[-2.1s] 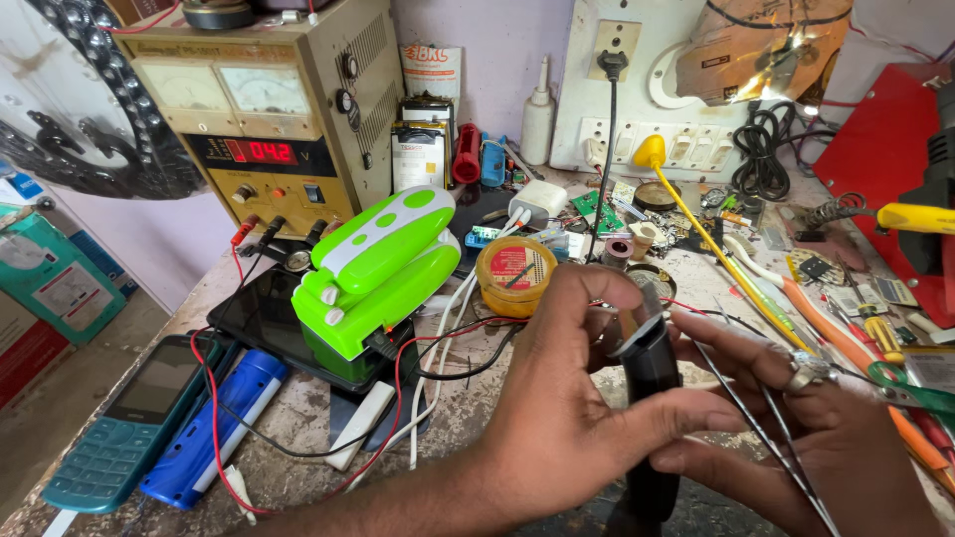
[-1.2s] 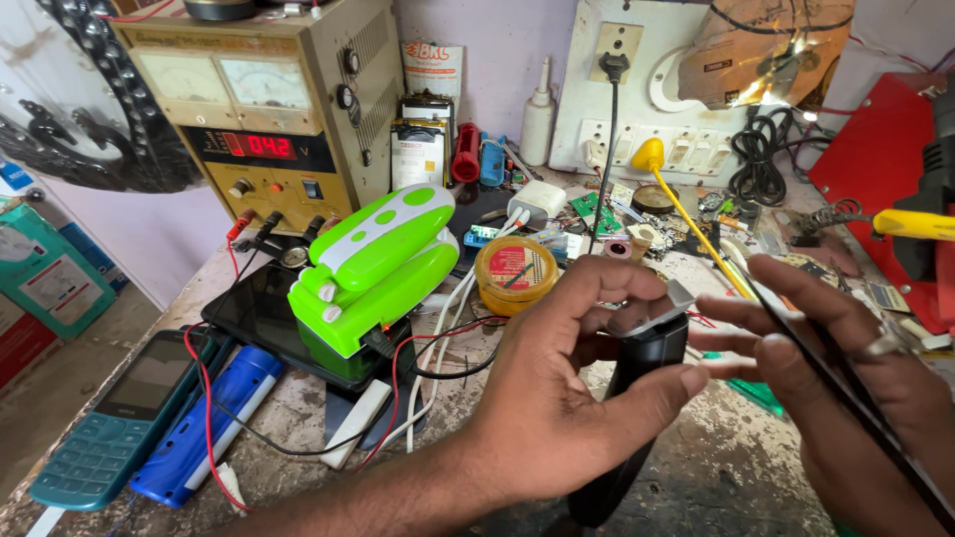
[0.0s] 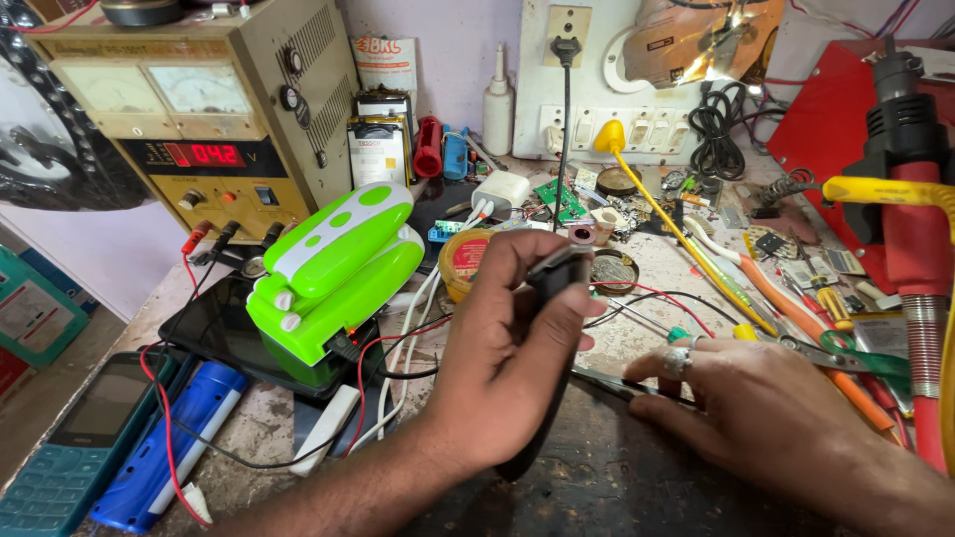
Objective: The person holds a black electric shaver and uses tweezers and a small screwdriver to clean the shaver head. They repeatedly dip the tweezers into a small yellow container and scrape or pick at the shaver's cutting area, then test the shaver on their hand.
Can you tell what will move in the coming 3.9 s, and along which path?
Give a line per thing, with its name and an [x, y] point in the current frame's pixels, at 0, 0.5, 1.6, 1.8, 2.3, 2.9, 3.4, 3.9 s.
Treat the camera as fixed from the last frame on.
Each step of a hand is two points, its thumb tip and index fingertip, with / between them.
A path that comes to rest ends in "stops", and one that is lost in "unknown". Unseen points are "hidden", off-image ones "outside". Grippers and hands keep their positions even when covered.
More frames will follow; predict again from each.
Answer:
black electric shaver: [546, 358] [508, 359] [428, 337] [422, 330] [416, 335] [418, 358] [401, 345] [411, 332]
black tweezers: [642, 391] [614, 385] [648, 298] [665, 286] [652, 305] [642, 307] [658, 302] [712, 289]
small yellow container: [461, 280] [461, 280] [461, 280] [461, 280] [461, 280] [536, 333] stops
yellow lid with red label: [469, 257] [469, 257] [469, 257] [469, 257] [503, 265] [525, 312] [493, 241] [492, 286]
left hand: [580, 299]/[568, 258] [538, 293]/[518, 241] [522, 283]/[466, 208] [532, 308]/[460, 218] [510, 312]/[466, 261] [525, 376]/[503, 276] [546, 278]/[470, 186] [528, 236]/[453, 196]
right hand: [630, 408]/[626, 369] [631, 407]/[628, 377] [651, 325]/[666, 323] [661, 315]/[666, 302] [650, 335]/[665, 329] [634, 343]/[645, 338] [658, 319]/[666, 326] [679, 316]/[675, 300]

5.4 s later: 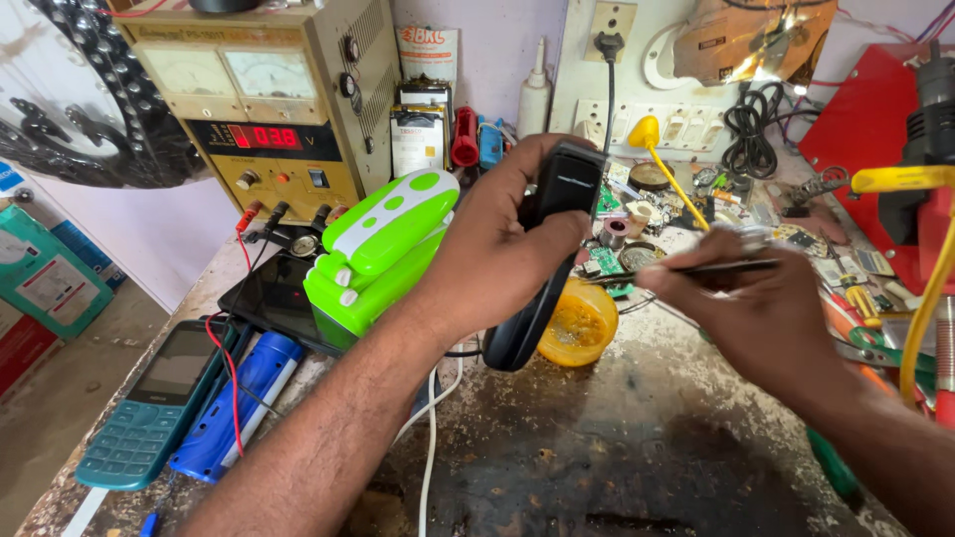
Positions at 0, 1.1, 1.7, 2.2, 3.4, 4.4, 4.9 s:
black electric shaver: [546, 254] [607, 316] [602, 323] [535, 365] [546, 358] [548, 364] [543, 366]
black tweezers: [686, 272] [808, 258] [778, 273] [821, 234] [817, 267] [806, 305] [810, 313]
left hand: [581, 223]/[584, 161] [616, 359]/[573, 277] [612, 367]/[550, 244] [614, 333]/[583, 280] [604, 279]/[606, 266] [609, 281]/[600, 278] [607, 294]/[608, 256]
right hand: [658, 288]/[668, 285] [775, 257]/[811, 240] [742, 279]/[771, 272] [814, 228]/[825, 233] [793, 269]/[831, 243] [738, 302]/[782, 274] [746, 309]/[792, 275]

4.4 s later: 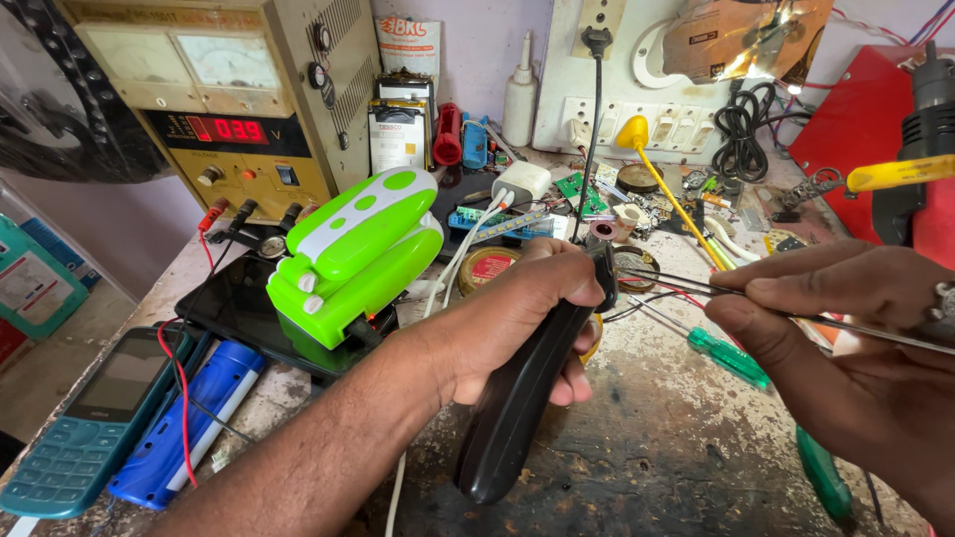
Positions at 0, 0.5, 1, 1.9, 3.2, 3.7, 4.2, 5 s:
black electric shaver: [531, 373] [527, 375] [531, 361] [537, 287] [526, 221] [548, 243] [527, 232] [581, 352]
black tweezers: [798, 315] [802, 324] [807, 385] [836, 343] [614, 328] [626, 324] [800, 237] [802, 297]
left hand: [595, 288]/[586, 283] [593, 301]/[595, 260] [576, 324]/[600, 205] [567, 292]/[556, 169] [584, 226]/[539, 139] [582, 272]/[570, 163] [576, 253]/[555, 144] [633, 297]/[618, 266]
right hand: [728, 311]/[774, 283] [736, 318]/[784, 284] [728, 369]/[817, 345] [749, 334]/[827, 299] [582, 342]/[591, 332] [584, 346]/[595, 343] [799, 247]/[798, 245] [805, 313]/[832, 277]

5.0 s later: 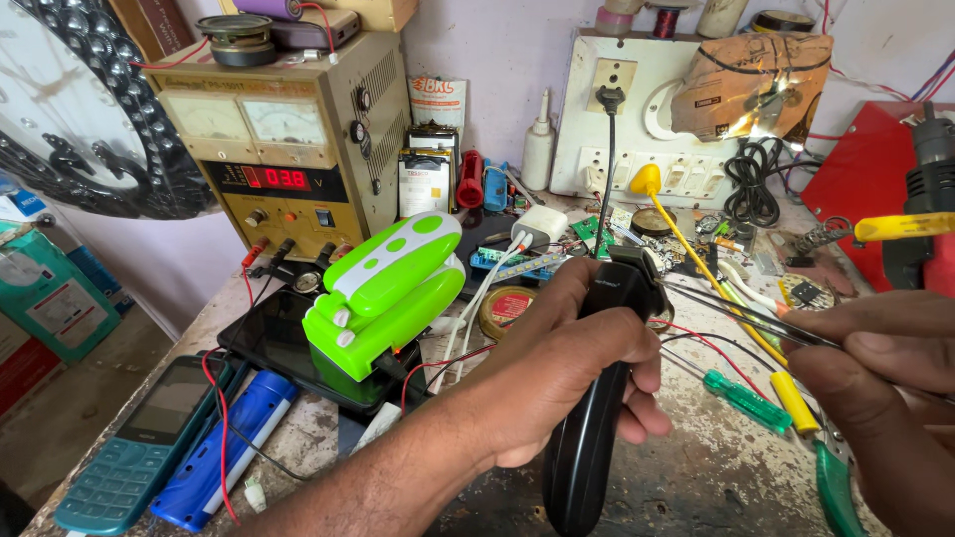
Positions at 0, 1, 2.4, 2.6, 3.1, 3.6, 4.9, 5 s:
black electric shaver: [597, 391] [580, 385] [580, 352] [547, 316] [536, 235] [530, 270] [590, 329] [589, 329]
black tweezers: [818, 342] [797, 396] [806, 392] [821, 344] [635, 354] [668, 334] [813, 302] [812, 303]
left hand: [647, 338]/[633, 307] [634, 335]/[610, 295] [622, 341]/[601, 277] [586, 296]/[555, 223] [582, 226]/[569, 186] [567, 242]/[555, 211] [622, 359]/[605, 314] [620, 360]/[602, 322]
right hand: [822, 358]/[848, 322] [709, 385]/[776, 374] [755, 372]/[771, 372] [766, 334]/[789, 334] [603, 362]/[617, 356] [635, 337]/[649, 336] [766, 291]/[804, 289] [761, 288]/[801, 289]

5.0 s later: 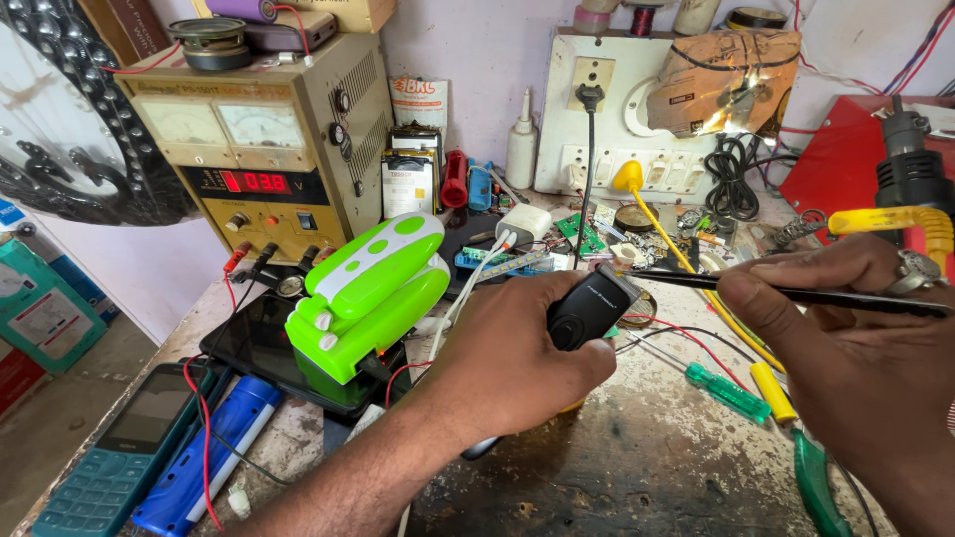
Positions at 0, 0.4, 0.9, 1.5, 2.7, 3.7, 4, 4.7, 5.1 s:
black electric shaver: [575, 325] [580, 326] [584, 329] [567, 319] [577, 323] [563, 305] [546, 339] [585, 324] [581, 320]
left hand: [605, 355]/[587, 318] [608, 363]/[588, 323] [611, 367]/[595, 318] [597, 352]/[571, 328] [591, 365]/[578, 313] [581, 341]/[559, 326] [601, 340]/[562, 305] [589, 368]/[586, 305] [583, 360]/[580, 310]
right hand: [741, 280]/[780, 280] [737, 279]/[773, 281] [726, 287]/[751, 282] [733, 285]/[765, 286] [743, 279]/[769, 280] [753, 293]/[785, 279] [735, 307]/[774, 282] [763, 282]/[793, 263] [761, 285]/[792, 273]

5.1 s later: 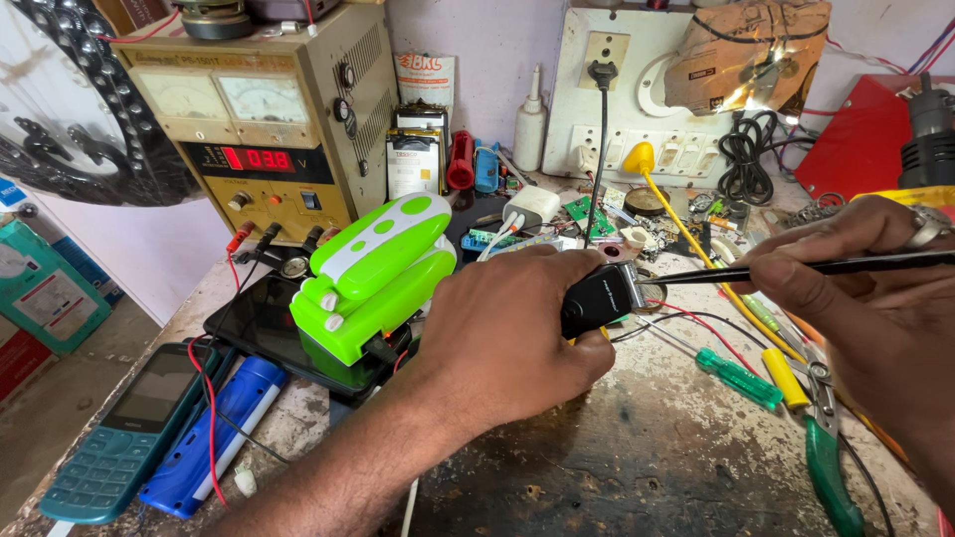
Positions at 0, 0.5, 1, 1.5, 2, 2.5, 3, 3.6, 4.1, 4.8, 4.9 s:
black electric shaver: [589, 304] [584, 291] [574, 283] [570, 274] [569, 271] [568, 267] [571, 271] [578, 262] [579, 262] [535, 335] [523, 333]
black tweezers: [803, 268] [797, 267] [789, 295] [781, 325] [721, 324] [723, 319] [787, 319] [800, 303] [786, 311] [830, 281] [824, 264]
left hand: [591, 345]/[588, 294] [591, 336]/[575, 300] [593, 323]/[560, 304] [592, 309]/[569, 296] [587, 307]/[562, 299] [587, 301]/[558, 294] [593, 305]/[569, 288] [607, 287]/[587, 256] [603, 294]/[580, 274] [603, 282]/[581, 282] [593, 273]/[580, 287]
right hand: [773, 271]/[806, 259] [786, 273]/[815, 259] [760, 304]/[793, 278] [722, 351]/[757, 316] [710, 361]/[712, 332] [720, 366]/[724, 332] [740, 320]/[800, 280] [750, 297]/[772, 277] [739, 307]/[807, 274] [757, 264]/[793, 245] [774, 261]/[814, 243]

